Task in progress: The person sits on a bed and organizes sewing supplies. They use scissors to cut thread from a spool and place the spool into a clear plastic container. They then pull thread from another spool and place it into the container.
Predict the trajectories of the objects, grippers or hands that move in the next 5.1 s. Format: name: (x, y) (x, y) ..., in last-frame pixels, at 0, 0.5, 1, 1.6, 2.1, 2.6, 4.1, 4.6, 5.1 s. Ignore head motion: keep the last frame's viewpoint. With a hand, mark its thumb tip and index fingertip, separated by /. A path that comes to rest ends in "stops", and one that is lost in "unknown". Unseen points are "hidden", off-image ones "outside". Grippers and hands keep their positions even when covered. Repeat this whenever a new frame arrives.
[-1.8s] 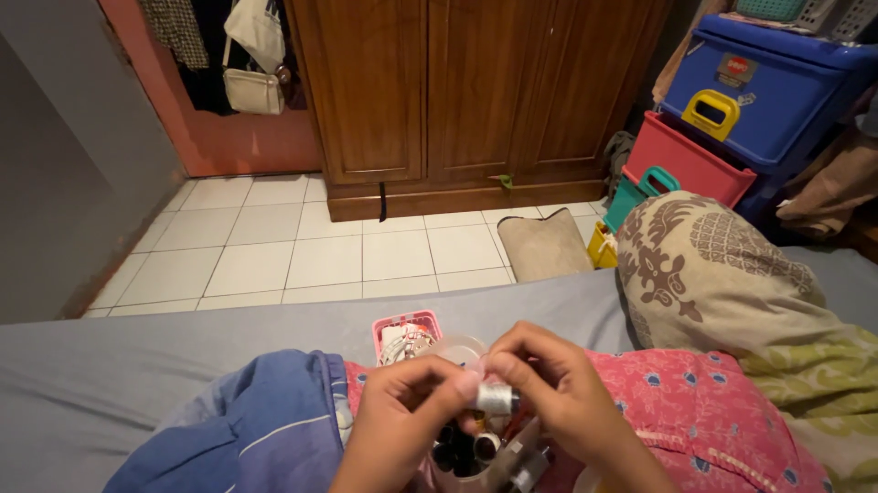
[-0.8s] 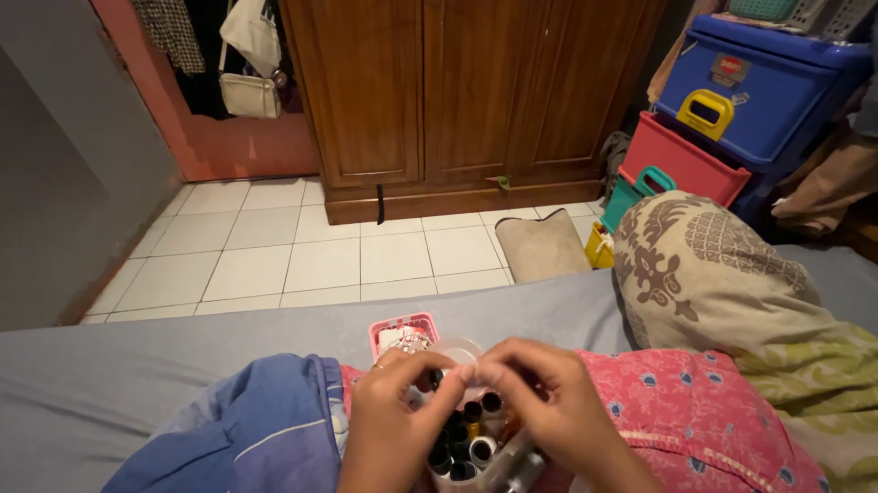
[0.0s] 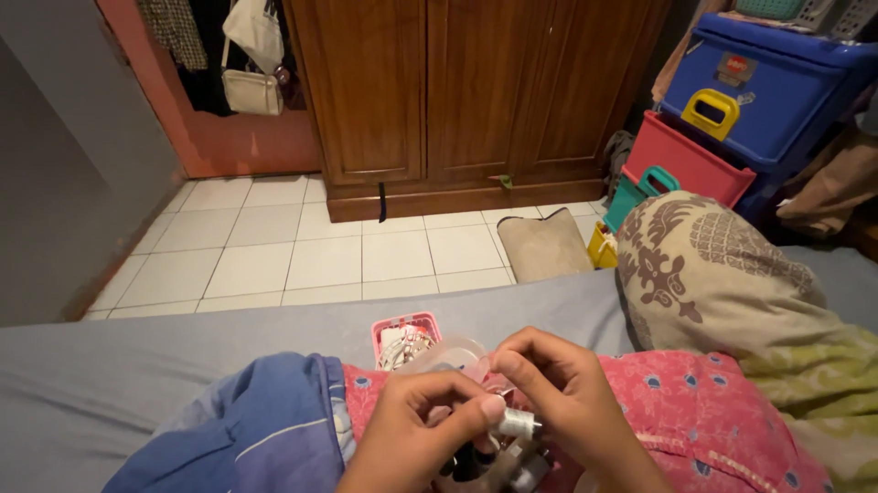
white thread spool with black core: (513, 423) (487, 256) (484, 276) (492, 314) (482, 299) (473, 285) (500, 311) (481, 287) (481, 285)
left hand: (498, 396)/(496, 416) (475, 243)/(477, 266) (474, 268)/(475, 279) (488, 292)/(477, 319) (481, 293)/(476, 307) (471, 277)/(469, 286) (499, 289)/(491, 307) (480, 278)/(475, 295) (475, 269)/(476, 285)
right hand: (500, 356)/(498, 375) (507, 269)/(483, 284) (478, 304)/(477, 320) (489, 291)/(485, 305) (493, 294)/(490, 313) (482, 310)/(482, 325) (492, 292)/(490, 309) (492, 298)/(485, 313) (497, 300)/(493, 316)

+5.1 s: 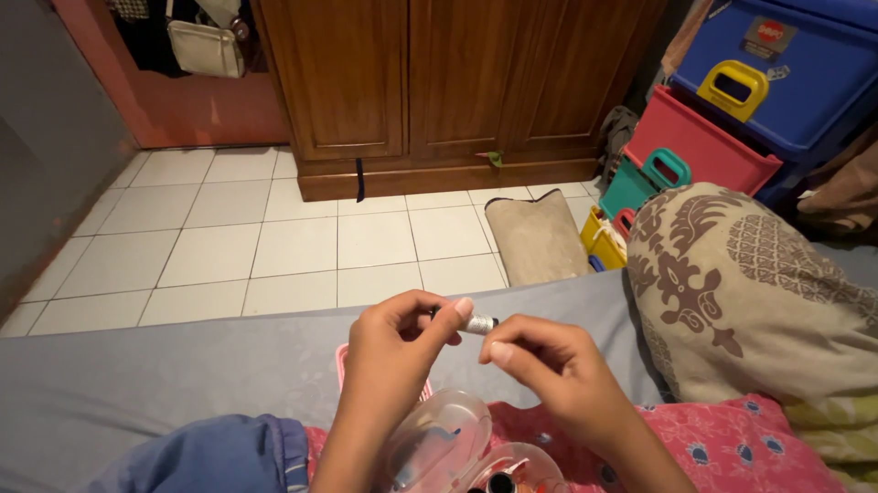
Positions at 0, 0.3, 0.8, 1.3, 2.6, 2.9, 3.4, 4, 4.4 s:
white thread spool with black core: (473, 325) (511, 371) (482, 339) (471, 340) (507, 376) (486, 337) (495, 370) (470, 332) (489, 363)
left hand: (466, 304)/(466, 324) (502, 338)/(494, 363) (481, 334)/(479, 342) (475, 336)/(468, 349) (497, 350)/(490, 363) (470, 317)/(475, 331) (489, 337)/(481, 357) (465, 314)/(455, 338) (484, 333)/(472, 367)
right hand: (495, 347)/(488, 366) (530, 318)/(518, 334) (503, 335)/(492, 355) (490, 347)/(483, 364) (501, 333)/(495, 354) (485, 362)/(465, 360) (488, 339)/(483, 362) (473, 362)/(467, 381) (493, 331)/(486, 352)

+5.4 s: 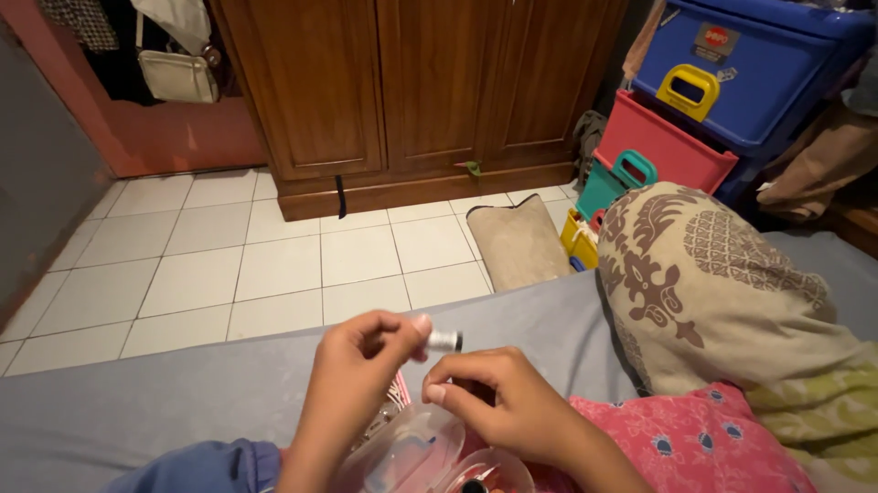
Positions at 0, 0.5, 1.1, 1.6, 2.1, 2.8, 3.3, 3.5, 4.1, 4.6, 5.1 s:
white thread spool with black core: (439, 341) (443, 337) (441, 337) (462, 372) (440, 337) (455, 364) (442, 328) (445, 340) stops
left hand: (427, 325)/(425, 350) (426, 319)/(429, 342) (427, 322)/(426, 343) (455, 349)/(443, 377) (426, 318)/(425, 327) (451, 343)/(444, 372) (428, 320)/(425, 334) (435, 328)/(428, 348) (428, 335)/(438, 348) (422, 331)/(431, 348) (424, 329)/(433, 351)
right hand: (436, 389)/(439, 406) (436, 384)/(433, 396) (437, 384)/(437, 401) (459, 342)/(454, 361) (449, 365)/(448, 378) (460, 338)/(459, 360) (446, 363)/(440, 379) (447, 358)/(448, 375) (492, 315)/(486, 326) (603, 275)/(622, 260) (480, 343)/(507, 260)

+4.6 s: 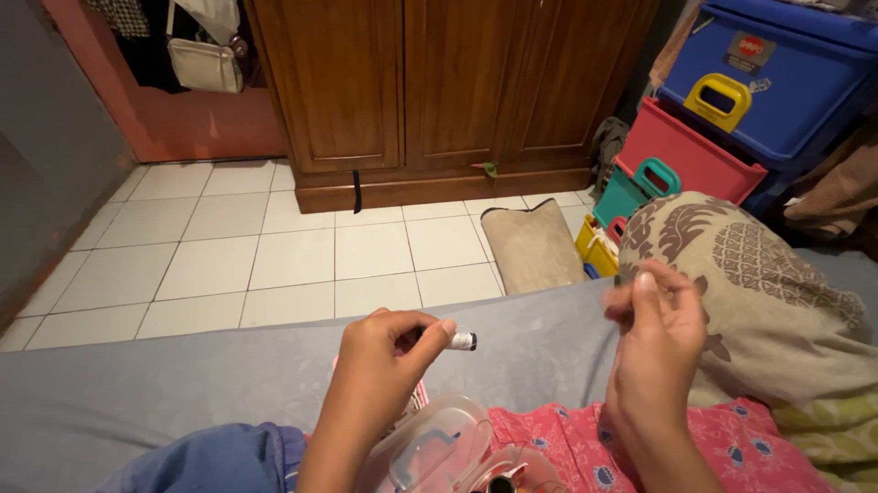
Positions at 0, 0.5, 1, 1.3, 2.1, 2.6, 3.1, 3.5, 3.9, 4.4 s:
white thread spool with black core: (458, 341) (464, 338) (481, 371) (477, 335) (492, 333) (508, 381) (496, 370) (471, 328) (501, 338) (488, 365)
left hand: (450, 326)/(456, 344) (451, 325)/(458, 347) (475, 349)/(470, 384) (464, 321)/(474, 350) (476, 322)/(487, 342) (498, 353)/(497, 380) (489, 349)/(486, 374) (460, 318)/(460, 337) (479, 325)/(490, 341) (482, 343)/(475, 373)
right hand: (633, 281)/(653, 266) (507, 341)/(536, 260) (502, 330)/(498, 357) (486, 347)/(485, 367) (496, 348)/(483, 364) (502, 335)/(502, 364) (496, 339)/(499, 367) (489, 343)/(498, 375) (497, 337)/(496, 362) (505, 332)/(512, 353)

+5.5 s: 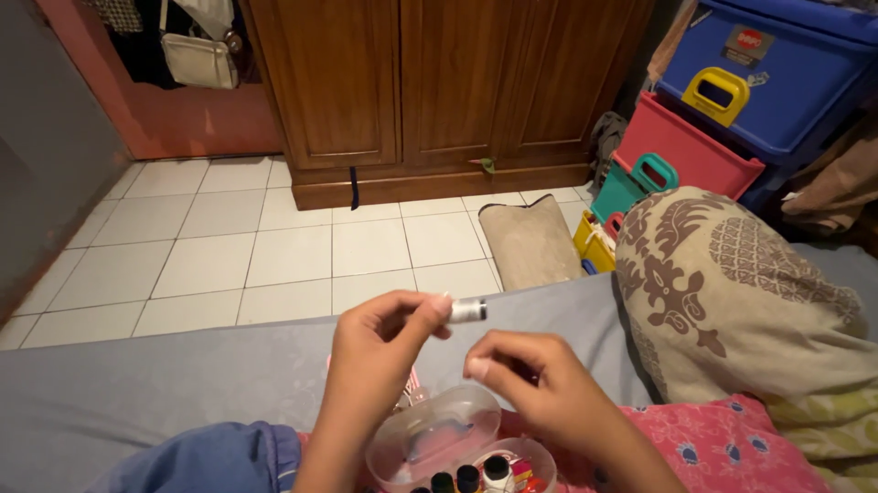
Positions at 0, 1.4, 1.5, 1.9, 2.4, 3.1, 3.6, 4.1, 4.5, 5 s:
white thread spool with black core: (462, 311) (473, 328) (454, 309) (470, 319) (532, 445) outside outside outside outside outside
left hand: (450, 308)/(455, 325) (452, 312)/(459, 334) (443, 302)/(446, 331) (450, 306)/(459, 333) (507, 414)/(515, 437) outside outside outside outside outside
right hand: (475, 362)/(477, 379) (487, 361)/(475, 373) (469, 379)/(464, 394) (485, 355)/(475, 363) (544, 431)/(530, 423) outside outside outside outside (458, 490)/(450, 477)

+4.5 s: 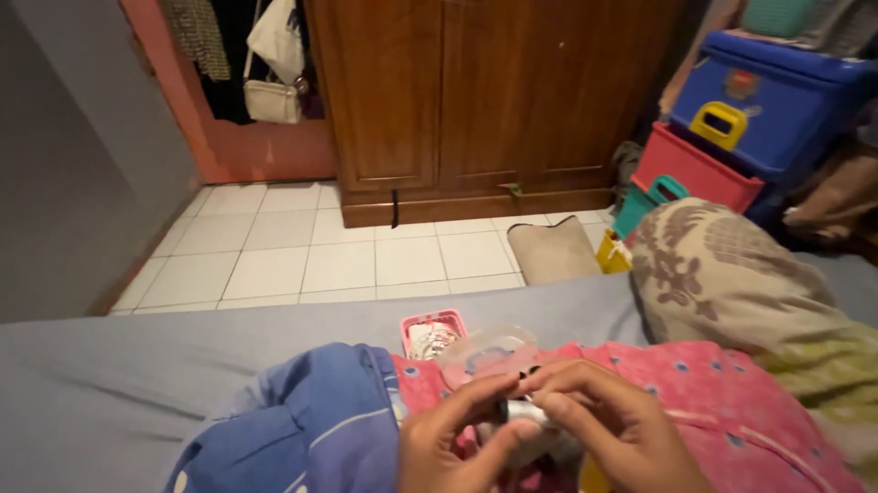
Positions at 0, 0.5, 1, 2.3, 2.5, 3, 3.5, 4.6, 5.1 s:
white thread spool with black core: (527, 412) (518, 350) (512, 395) (502, 405) (507, 406) (519, 409) (533, 412) hidden hidden
left hand: (527, 423)/(511, 376) (500, 437)/(486, 408) (478, 429)/(483, 420) (493, 417)/(489, 416) (481, 421)/(496, 406) (519, 447)/(490, 410) (493, 428)/(503, 393) (508, 408)/(493, 403) (505, 405)/(504, 403)
right hand: (554, 398)/(533, 396) (532, 341)/(524, 338) (518, 395)/(502, 386) (523, 400)/(536, 403) (501, 416)/(504, 413) (523, 429)/(491, 402) (575, 438)/(545, 409) (535, 424)/(536, 410) (542, 433)/(553, 425)

